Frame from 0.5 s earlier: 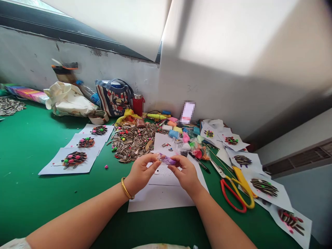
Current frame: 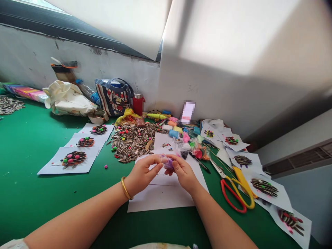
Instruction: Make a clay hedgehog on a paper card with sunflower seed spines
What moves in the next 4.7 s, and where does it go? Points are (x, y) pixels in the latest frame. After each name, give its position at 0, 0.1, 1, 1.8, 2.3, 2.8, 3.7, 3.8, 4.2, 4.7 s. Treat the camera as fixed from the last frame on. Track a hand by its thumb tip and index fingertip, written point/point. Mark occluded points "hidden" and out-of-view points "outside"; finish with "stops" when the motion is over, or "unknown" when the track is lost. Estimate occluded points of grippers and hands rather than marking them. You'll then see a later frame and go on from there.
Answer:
left hand: (162, 165)/(165, 165) (162, 164)/(162, 166) (161, 163)/(160, 162) (161, 161)/(163, 153) (164, 164)/(164, 163) (165, 165)/(169, 164) (161, 160)/(162, 156) (164, 163)/(167, 161) (160, 159)/(158, 155) (163, 164)/(162, 163)
right hand: (173, 161)/(166, 157) (173, 161)/(167, 157) (167, 169)/(169, 154) (166, 169)/(166, 160) (167, 167)/(168, 165) (168, 166)/(169, 168) (168, 165)/(167, 163) (167, 165)/(166, 163) (167, 166)/(166, 163) (165, 168)/(166, 163)

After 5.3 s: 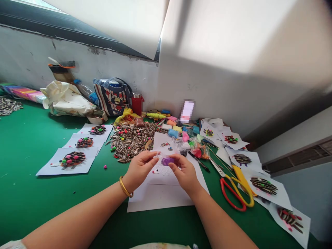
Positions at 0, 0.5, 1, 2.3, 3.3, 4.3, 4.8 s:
purple clay in clear plastic wrapper: (168, 161) (169, 163) (166, 162) (167, 164) (167, 162) (163, 165) (163, 167)
left hand: (158, 159)/(160, 153) (163, 166)/(163, 159) (160, 161)/(163, 155) (164, 164)/(164, 158) (160, 160)/(158, 163) (161, 159)/(161, 159) (162, 161)/(162, 160)
right hand: (169, 164)/(168, 157) (175, 160)/(173, 161) (178, 158)/(175, 158) (174, 160)/(174, 165) (171, 163)/(169, 161) (170, 164)/(169, 167) (171, 170)/(171, 173)

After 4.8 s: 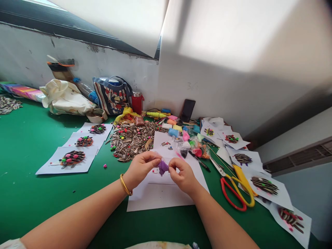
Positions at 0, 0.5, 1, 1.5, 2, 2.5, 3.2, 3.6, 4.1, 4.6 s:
purple clay in clear plastic wrapper: (163, 167) (165, 163) (167, 166) (167, 162) (167, 160) (169, 163) (168, 158) (163, 155) (166, 157) (167, 157)
left hand: (162, 160)/(162, 159) (161, 157)/(162, 156) (165, 166)/(168, 166) (163, 160)/(163, 156) (163, 160)/(164, 158) (161, 158)/(163, 162) (161, 160)/(156, 155) (160, 161)/(157, 159) (158, 162)/(164, 152) (156, 161)/(162, 158)
right hand: (171, 169)/(171, 172) (169, 166)/(172, 166) (165, 169)/(168, 170) (164, 173)/(165, 156) (166, 167)/(167, 155) (166, 167)/(166, 161) (170, 161)/(169, 154) (165, 167)/(172, 165) (170, 160)/(169, 154) (172, 160)/(172, 150)

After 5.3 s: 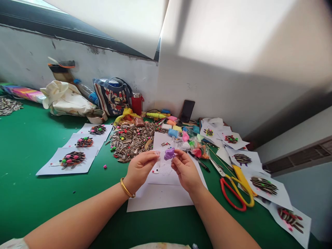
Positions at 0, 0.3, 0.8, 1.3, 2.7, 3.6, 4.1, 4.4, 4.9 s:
purple clay in clear plastic wrapper: (169, 154) (168, 156) (169, 163) (170, 165) (167, 156) (163, 163) (162, 163) (162, 164) (160, 162)
left hand: (157, 160)/(160, 158) (160, 161)/(163, 156) (163, 165)/(165, 159) (164, 166)/(168, 161) (160, 160)/(163, 154) (165, 165)/(165, 162) (164, 165)/(163, 160) (165, 167)/(164, 163) (161, 161)/(161, 159)
right hand: (174, 158)/(174, 151) (172, 160)/(172, 148) (165, 170)/(167, 158) (164, 170)/(166, 160) (172, 160)/(175, 154) (167, 167)/(168, 166) (170, 163)/(170, 167) (170, 164)/(169, 167) (193, 122)/(188, 114)

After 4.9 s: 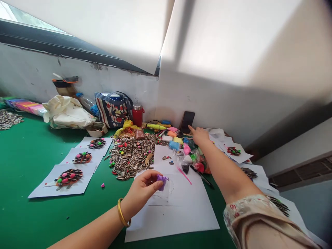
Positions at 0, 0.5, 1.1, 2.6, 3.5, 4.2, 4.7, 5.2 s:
purple clay in clear plastic wrapper: (162, 182) (161, 180) (161, 179) (164, 182) (163, 181) (164, 183) (165, 184) (168, 180)
right hand: (195, 134)/(190, 126) (192, 132)/(190, 124) (165, 180)/(165, 180) (173, 180)/(173, 186) (176, 176)/(172, 183) (174, 179)/(176, 184) (175, 179)/(175, 185) (175, 176)/(175, 181)

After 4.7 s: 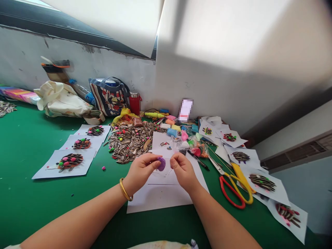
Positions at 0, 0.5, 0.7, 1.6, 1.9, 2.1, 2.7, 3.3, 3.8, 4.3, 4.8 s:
right hand: (171, 159)/(171, 165) (172, 157)/(171, 162) (172, 156)/(172, 161) (166, 165)/(165, 165) (169, 161)/(169, 162) (167, 164)/(166, 166) (170, 161)/(169, 163) (175, 157)/(174, 160) (168, 162)/(170, 168) (172, 158)/(172, 162) (166, 167)/(162, 161)

